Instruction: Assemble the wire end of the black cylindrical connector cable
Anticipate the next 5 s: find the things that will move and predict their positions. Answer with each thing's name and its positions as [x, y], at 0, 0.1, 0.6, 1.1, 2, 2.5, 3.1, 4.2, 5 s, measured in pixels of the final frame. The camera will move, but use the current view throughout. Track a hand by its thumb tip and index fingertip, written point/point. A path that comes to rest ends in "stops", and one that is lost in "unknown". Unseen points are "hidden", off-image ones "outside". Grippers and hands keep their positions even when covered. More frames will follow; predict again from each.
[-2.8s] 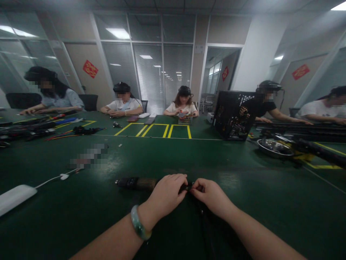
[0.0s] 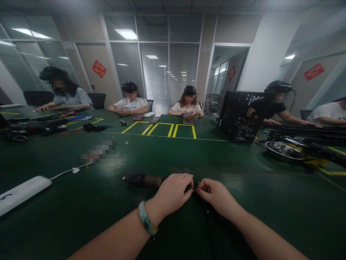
left hand: [192, 190]/[193, 188] [191, 190]/[193, 188] [191, 190]/[193, 188] [190, 189]/[194, 188] [106, 153]/[96, 143] [114, 151]/[111, 138] [188, 192]/[190, 182] [191, 188]/[192, 189] [191, 188]/[193, 188]

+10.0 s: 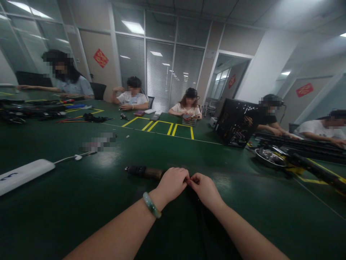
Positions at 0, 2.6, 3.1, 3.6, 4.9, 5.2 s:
black cylindrical tool with cable: [159, 174] hidden hidden [245, 188] [160, 169] [160, 169]
left hand: [187, 181]/[188, 181] [196, 195]/[199, 180] [196, 195]/[198, 180] [199, 185]/[197, 163] [184, 179]/[186, 171] [185, 179]/[185, 172]

